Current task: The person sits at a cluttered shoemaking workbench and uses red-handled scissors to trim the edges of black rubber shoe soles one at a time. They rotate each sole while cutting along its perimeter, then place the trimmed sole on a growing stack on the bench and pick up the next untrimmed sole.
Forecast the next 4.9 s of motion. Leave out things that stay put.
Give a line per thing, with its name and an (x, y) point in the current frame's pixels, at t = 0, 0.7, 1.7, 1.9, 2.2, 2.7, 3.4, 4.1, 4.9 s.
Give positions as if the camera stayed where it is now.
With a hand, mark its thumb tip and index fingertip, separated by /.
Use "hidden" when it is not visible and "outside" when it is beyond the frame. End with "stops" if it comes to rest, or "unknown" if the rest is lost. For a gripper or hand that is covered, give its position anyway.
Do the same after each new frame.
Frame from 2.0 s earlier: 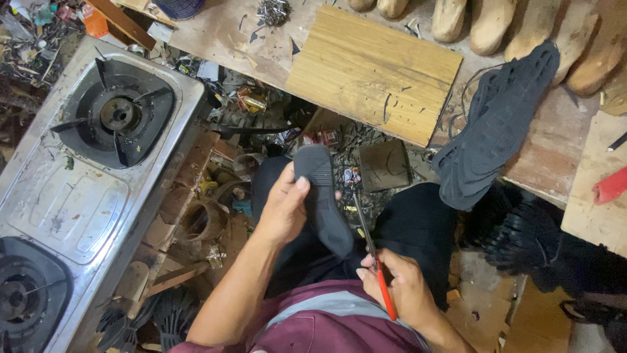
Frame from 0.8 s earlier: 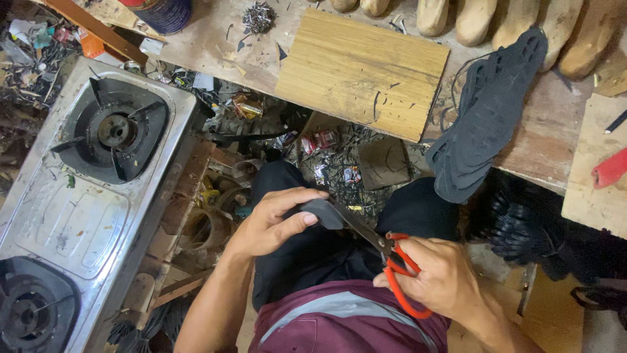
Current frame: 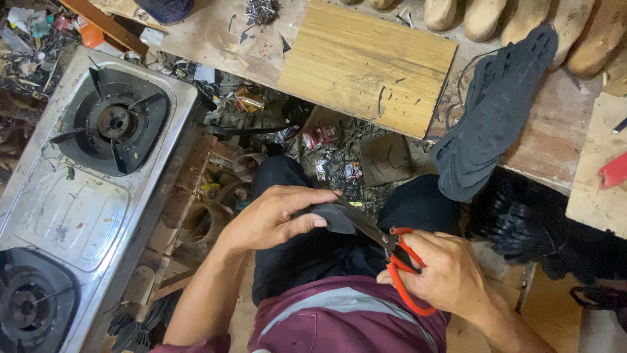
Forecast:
red-handled scissors: (389, 244) (405, 232) (391, 227) (377, 229) (390, 220) (387, 234) (385, 232) (387, 236) (410, 220)
black rubber shoe sole: (333, 218) (301, 200) (301, 186) (318, 197) (348, 197) (318, 180) (330, 194) (329, 198) (312, 117)
left hand: (323, 224)/(334, 192) (304, 206)/(306, 152) (266, 140)/(303, 127) (269, 139)/(309, 121) (339, 194)/(346, 176) (314, 188)/(317, 163) (324, 198)/(327, 173) (323, 204)/(328, 179) (274, 136)/(265, 112)
right hand: (380, 280)/(400, 248) (395, 259)/(410, 246) (375, 245)/(384, 231) (357, 262)/(365, 243) (367, 245)/(374, 227) (375, 260)/(390, 234) (371, 262)/(395, 242) (379, 256)/(393, 247) (390, 242)/(395, 230)

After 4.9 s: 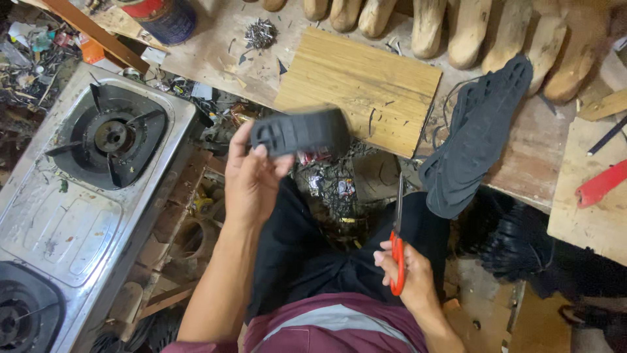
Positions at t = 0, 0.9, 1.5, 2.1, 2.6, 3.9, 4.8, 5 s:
red-handled scissors: (397, 236) (369, 243) (367, 240) (366, 244) (374, 260) (371, 248) (361, 257) (363, 261)
black rubber shoe sole: (300, 133) (313, 83) (301, 74) stops
black rubber shoe sole: (482, 129) (482, 129) (482, 129) (482, 129) (496, 121) (343, 239) (249, 184) (268, 190)
left hand: (263, 151)/(255, 128) (304, 133)/(286, 116) (299, 118)/(278, 104) (348, 162)/(334, 136) (474, 194)/(473, 161) (348, 190)/(347, 168) (271, 206)/(261, 179) (284, 210)/(277, 183)
right hand: (377, 258)/(382, 246) (357, 257)/(367, 263) (354, 256)/(363, 260) (353, 258)/(366, 262) (358, 255)/(367, 258) (359, 268)/(356, 258) (355, 286)/(364, 263) (355, 293)/(367, 272)

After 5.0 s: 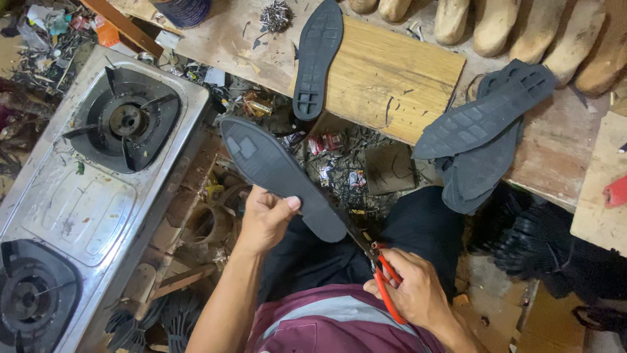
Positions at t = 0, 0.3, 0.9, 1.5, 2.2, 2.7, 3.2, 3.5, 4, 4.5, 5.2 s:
red-handled scissors: (375, 254) (373, 256) (370, 261) (377, 260) (370, 246) (374, 254) (375, 251) (379, 250) (378, 250) (383, 254) (396, 261)
black rubber shoe sole: (281, 178) (289, 187) (317, 211) (330, 208) (329, 222) (328, 227) (329, 232) (328, 225) (331, 238) (332, 241) (318, 247)
left hand: (296, 200)/(290, 172) (303, 210)/(300, 183) (326, 231)/(329, 205) (332, 226)/(336, 199) (321, 221)/(321, 194) (317, 227)/(321, 200) (318, 231)/(327, 208) (316, 222)/(325, 201) (320, 232)/(333, 214) (322, 236)/(335, 219) (315, 246)/(327, 223)
right hand: (366, 286)/(380, 266) (361, 285)/(373, 271) (361, 279)/(366, 268) (360, 282)/(366, 276) (353, 272)/(373, 248) (357, 282)/(375, 259) (359, 280)/(380, 260) (362, 277)/(381, 258) (362, 285)/(384, 257) (368, 291)/(391, 259) (384, 294)/(399, 270)

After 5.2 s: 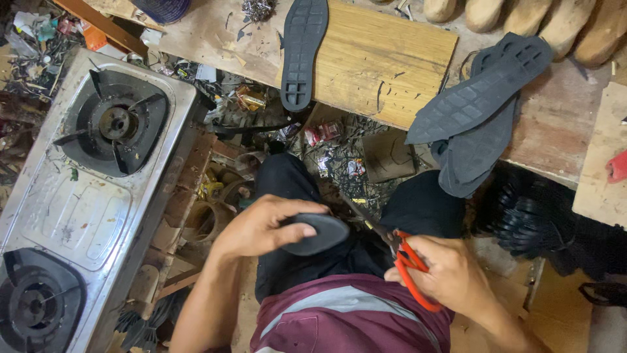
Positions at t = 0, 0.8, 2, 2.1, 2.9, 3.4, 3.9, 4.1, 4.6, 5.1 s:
red-handled scissors: (396, 244) (384, 233) (379, 243) (376, 244) (378, 252) (377, 259) (379, 251) (392, 251) (380, 224) (369, 226)
black rubber shoe sole: (315, 234) (311, 186) (294, 191) (300, 191) (329, 216) (329, 217) (349, 232) (348, 224) (318, 191) (331, 215)
left hand: (313, 234)/(324, 211) (308, 201)/(304, 176) (289, 197)/(279, 169) (296, 198)/(287, 170) (323, 213)/(324, 186) (325, 213)/(326, 180) (342, 225)/(345, 192) (339, 218)/(338, 186) (302, 183)/(307, 165) (320, 213)/(330, 194)
right hand: (386, 278)/(400, 253) (365, 253)/(373, 232) (371, 273)/(386, 260) (369, 276)/(385, 261) (369, 274)/(375, 259) (376, 276)/(364, 264) (377, 259)/(365, 262) (379, 272)/(376, 263) (368, 245)/(377, 226) (351, 261)/(372, 224)

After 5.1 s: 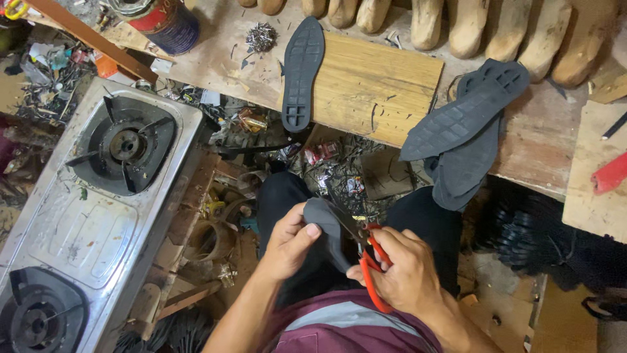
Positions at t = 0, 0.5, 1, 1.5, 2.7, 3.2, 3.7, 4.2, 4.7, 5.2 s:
red-handled scissors: (363, 240) (390, 264) (386, 259) (402, 273) (389, 247) (400, 251) (398, 253) (388, 247) (383, 258) (380, 257)
black rubber shoe sole: (327, 230) (320, 233) (334, 244) (325, 247) (318, 266) (315, 284) (317, 267) (338, 255) (307, 92) (310, 70)
left hand: (317, 228)/(326, 209) (310, 239)/(322, 219) (323, 249)/(338, 231) (312, 253)/(324, 229) (309, 212)/(345, 224) (319, 222)/(351, 245) (306, 212)/(340, 207) (317, 221)/(342, 200) (298, 138)/(256, 123) (321, 118)/(296, 117)
right hand: (347, 275)/(366, 238) (384, 303)/(405, 278) (380, 302)/(397, 262) (400, 310)/(423, 284) (382, 276)/(402, 251) (400, 281)/(415, 247) (389, 283)/(406, 255) (378, 271)/(402, 259) (376, 274)/(391, 266) (375, 272)/(390, 267)

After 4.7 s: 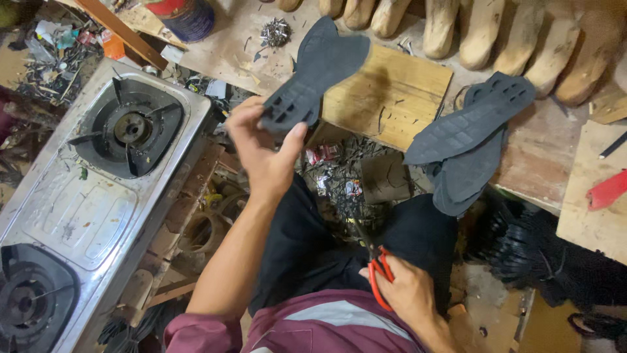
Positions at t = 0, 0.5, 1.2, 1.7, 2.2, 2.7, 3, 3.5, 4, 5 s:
red-handled scissors: (374, 256) (371, 256) (368, 253) (370, 252) (405, 236) (374, 240) (367, 254) (371, 263) (376, 258) (371, 254)
black rubber shoe sole: (313, 84) (317, 67) (326, 76) stops
black rubber shoe sole: (469, 123) (469, 123) (469, 123) (477, 123) (365, 198) (305, 209) (271, 191) (290, 196) (312, 212) (327, 229)
left hand: (301, 129)/(262, 111) (324, 114)/(300, 111) (325, 122)/(303, 117) (409, 161)/(428, 139) (335, 174)/(339, 165) (322, 238)/(332, 209) (291, 210)/(287, 190) (306, 217)/(303, 197) (303, 208)/(295, 181) (320, 231)/(320, 206)
right hand: (366, 271)/(381, 264) (365, 270)/(381, 267) (364, 267)/(378, 265) (365, 266)/(381, 267) (398, 242)/(385, 242) (355, 264)/(365, 256) (361, 278)/(367, 263) (360, 293)/(375, 275) (361, 278)/(374, 267) (354, 286)/(379, 268)

